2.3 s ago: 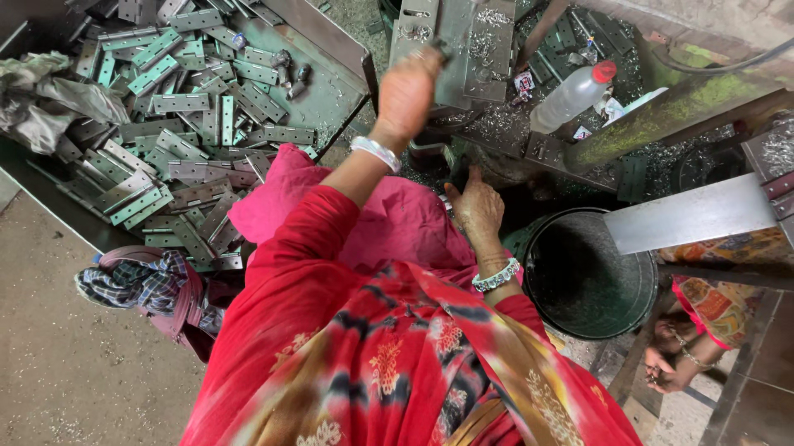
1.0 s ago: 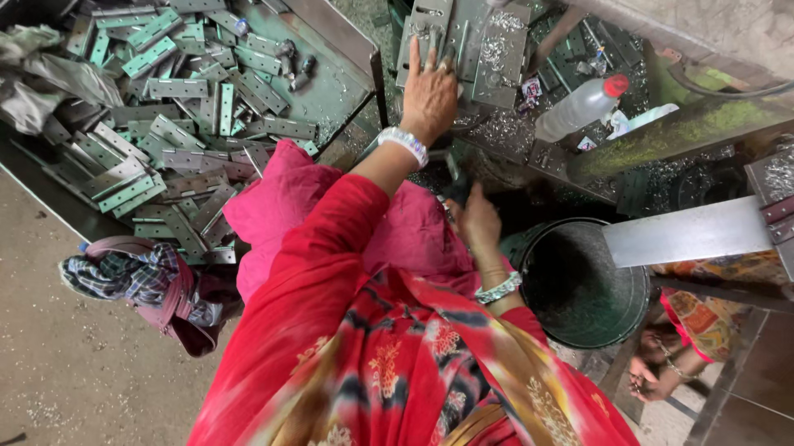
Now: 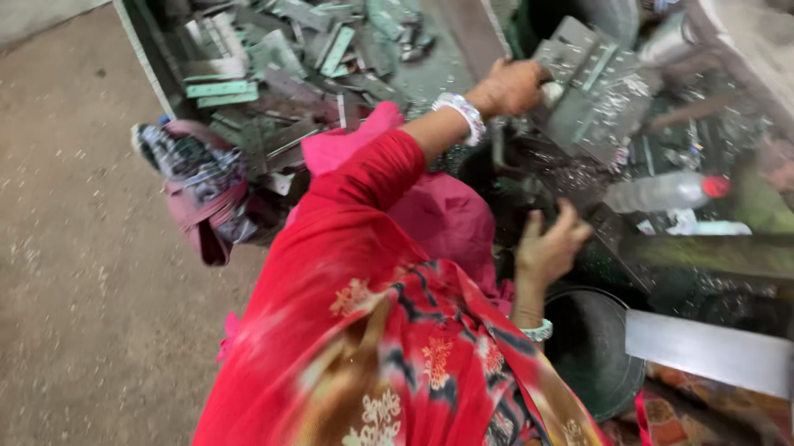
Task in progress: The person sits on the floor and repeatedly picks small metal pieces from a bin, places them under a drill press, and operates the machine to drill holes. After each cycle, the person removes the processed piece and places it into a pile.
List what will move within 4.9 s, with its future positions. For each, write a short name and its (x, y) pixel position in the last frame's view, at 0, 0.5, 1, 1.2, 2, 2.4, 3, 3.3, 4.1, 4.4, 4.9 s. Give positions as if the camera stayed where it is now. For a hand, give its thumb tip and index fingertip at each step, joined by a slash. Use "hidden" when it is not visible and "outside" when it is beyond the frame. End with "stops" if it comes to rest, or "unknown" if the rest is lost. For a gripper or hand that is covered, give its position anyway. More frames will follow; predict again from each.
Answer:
metal crank handle with dark grip: (511, 176) (511, 176) (511, 176) (511, 176) (513, 195) (517, 188) (501, 205) (514, 192) (522, 181) stops
steel butt hinge: hidden hidden (434, 51) (549, 67) (557, 90) (559, 73) (564, 73) (567, 66) (590, 73) (561, 105) (543, 115)
left hand: (541, 94)/(550, 84) (351, 55)/(329, 26) (424, 63)/(427, 52) (526, 76)/(537, 61) (546, 139)/(548, 115) (554, 134)/(556, 98) (552, 123)/(573, 90) (561, 106)/(574, 78) (587, 101)/(598, 84) (555, 123)/(554, 107) (550, 144)/(550, 110)
right hand: (531, 211)/(563, 200) (566, 197)/(582, 191) (552, 189)/(570, 184) (546, 186)/(563, 182) (495, 223)/(529, 215) (501, 222)/(533, 216) (487, 225)/(522, 222) (496, 224)/(528, 221) (511, 202)/(541, 194) (510, 206)/(540, 199) (510, 210)/(544, 198)

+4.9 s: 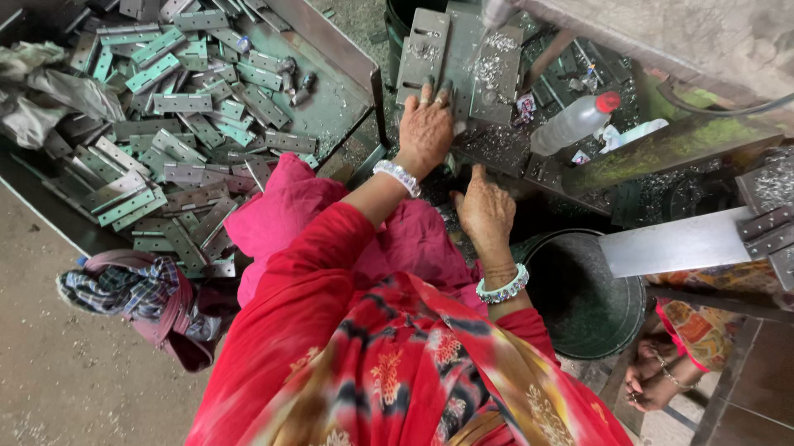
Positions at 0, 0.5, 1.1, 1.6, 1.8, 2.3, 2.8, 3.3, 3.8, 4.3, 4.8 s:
metal crank handle with dark grip: (453, 167) (454, 170) (450, 193) (448, 189) (452, 170) (449, 184) (433, 161) (426, 157) (424, 154) (430, 152) (432, 154)
steel butt hinge: (444, 97) (451, 72) (447, 75) (448, 64) (446, 54) (449, 49) (311, 94) hidden hidden hidden hidden
left hand: (463, 120)/(448, 90) (457, 97)/(450, 80) (449, 107)/(448, 91) (451, 102)/(448, 78) (452, 87)/(449, 61) (459, 77)/(456, 49) (330, 109)/(314, 109) (280, 152)/(274, 133) (272, 164)/(273, 131) (258, 179)/(264, 143) (273, 200)/(276, 157)
right hand: (454, 195)/(479, 171) (454, 208)/(479, 182) (442, 214)/(473, 196) (440, 211)/(469, 190) (450, 208)/(475, 187) (449, 210)/(472, 192) (422, 195)/(450, 177) (427, 200)/(445, 175) (411, 191)/(447, 162) (429, 180)/(451, 173) (429, 182)/(450, 176)

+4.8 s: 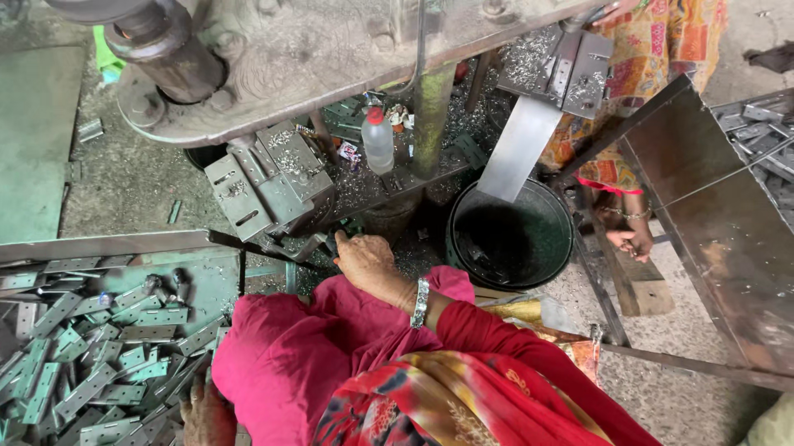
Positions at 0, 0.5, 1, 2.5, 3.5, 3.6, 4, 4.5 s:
metal crank handle with dark grip: (318, 240) (319, 240) (320, 240) (318, 242) (301, 237) stops
steel butt hinge: hidden hidden hidden (142, 376) (319, 258) (319, 260) (326, 256) (296, 241)
left hand: (239, 385)/(212, 351) (235, 400)/(194, 369) (232, 406)/(196, 381) (160, 377)/(148, 372) (288, 259)/(281, 239) (289, 260)/(292, 248) (319, 264)/(313, 251) (285, 239)/(268, 227)
right hand: (335, 261)/(345, 242) (333, 261)/(344, 242) (334, 260)/(344, 241) (337, 260)/(347, 241) (329, 259)/(334, 251) (330, 257)/(338, 252) (337, 251)/(344, 247) (342, 242)/(345, 234)

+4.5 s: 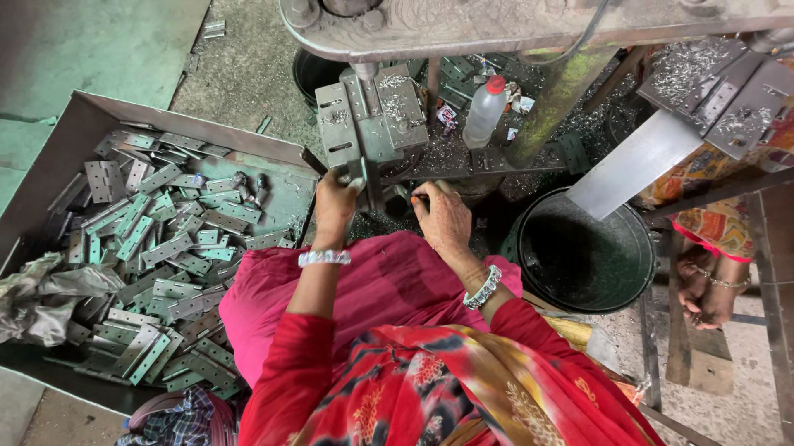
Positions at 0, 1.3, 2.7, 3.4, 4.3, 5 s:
metal crank handle with dark grip: (397, 191) (404, 188) (404, 188) (403, 193) (405, 193) (409, 209)
steel butt hinge: (368, 186) (374, 146) (375, 145) (375, 136) (374, 121) (372, 116)
left hand: (360, 180)/(348, 164) (387, 176)/(375, 169) (386, 182)/(375, 170) (382, 168)/(378, 151) (381, 146)/(377, 133) (381, 153)/(374, 137)
right hand: (413, 200)/(419, 193) (412, 206)/(420, 197) (412, 213)/(424, 190) (428, 228)/(434, 192) (433, 235)/(446, 206) (430, 243)/(446, 215)

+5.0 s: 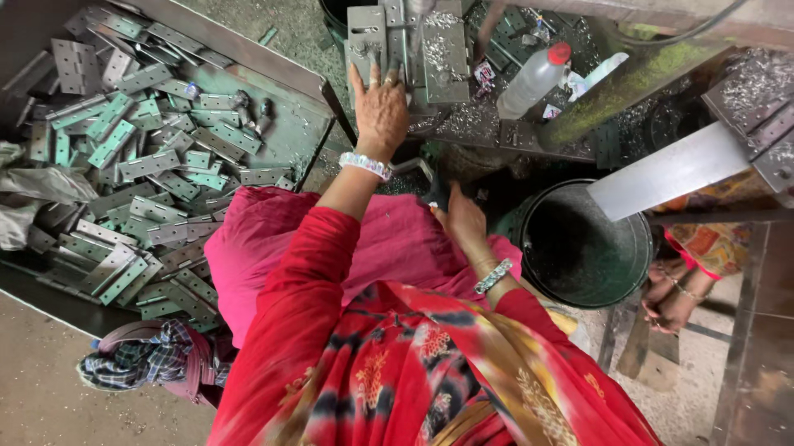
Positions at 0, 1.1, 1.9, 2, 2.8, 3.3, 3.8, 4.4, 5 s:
metal crank handle with dark grip: (428, 173) (409, 150) (419, 148) (417, 148) (421, 151) (426, 174) (424, 173) (412, 162) (415, 150)
steel butt hinge: (401, 56) (392, 61) (394, 86) (396, 92) (401, 72) (400, 68) (399, 51) (392, 45) (387, 31)
left hand: (401, 101)/(397, 80) (404, 104)/(388, 77) (414, 98)/(395, 77) (413, 115)/(393, 90) (409, 97)/(393, 77) (406, 99)/(396, 80) (405, 85)/(396, 61) (400, 81)/(388, 58) (398, 75)/(395, 59)
right hand: (432, 208)/(454, 182) (417, 179)/(435, 162) (422, 173)/(442, 159) (422, 173)/(441, 161) (425, 177)/(447, 162) (426, 207)/(448, 185) (424, 202)/(449, 177) (420, 199)/(442, 181) (428, 186)/(448, 171)

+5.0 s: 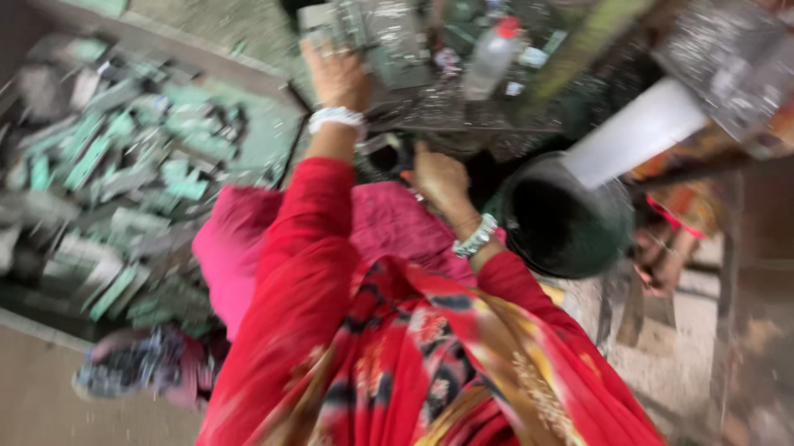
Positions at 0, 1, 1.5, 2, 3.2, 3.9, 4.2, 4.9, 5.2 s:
steel butt hinge: (349, 27) (321, 85) hidden hidden hidden hidden hidden hidden hidden
steel butt hinge: hidden hidden hidden hidden (236, 182) (362, 156) (361, 154) (363, 144) (363, 143)
left hand: (365, 69)/(361, 54) (306, 89)/(316, 64) (254, 189)/(248, 161) (261, 178)/(248, 144) (247, 188)/(238, 173) (357, 155)/(353, 129) (357, 145)/(352, 122) (364, 142)/(360, 124) (363, 146)/(360, 127)
right hand: (407, 175)/(424, 159) (400, 173)/(418, 153) (388, 165)/(406, 151) (389, 163)/(409, 145) (393, 167)/(411, 148) (377, 174)/(376, 136) (377, 183)/(375, 145) (382, 169)/(383, 141) (383, 169)/(383, 142)

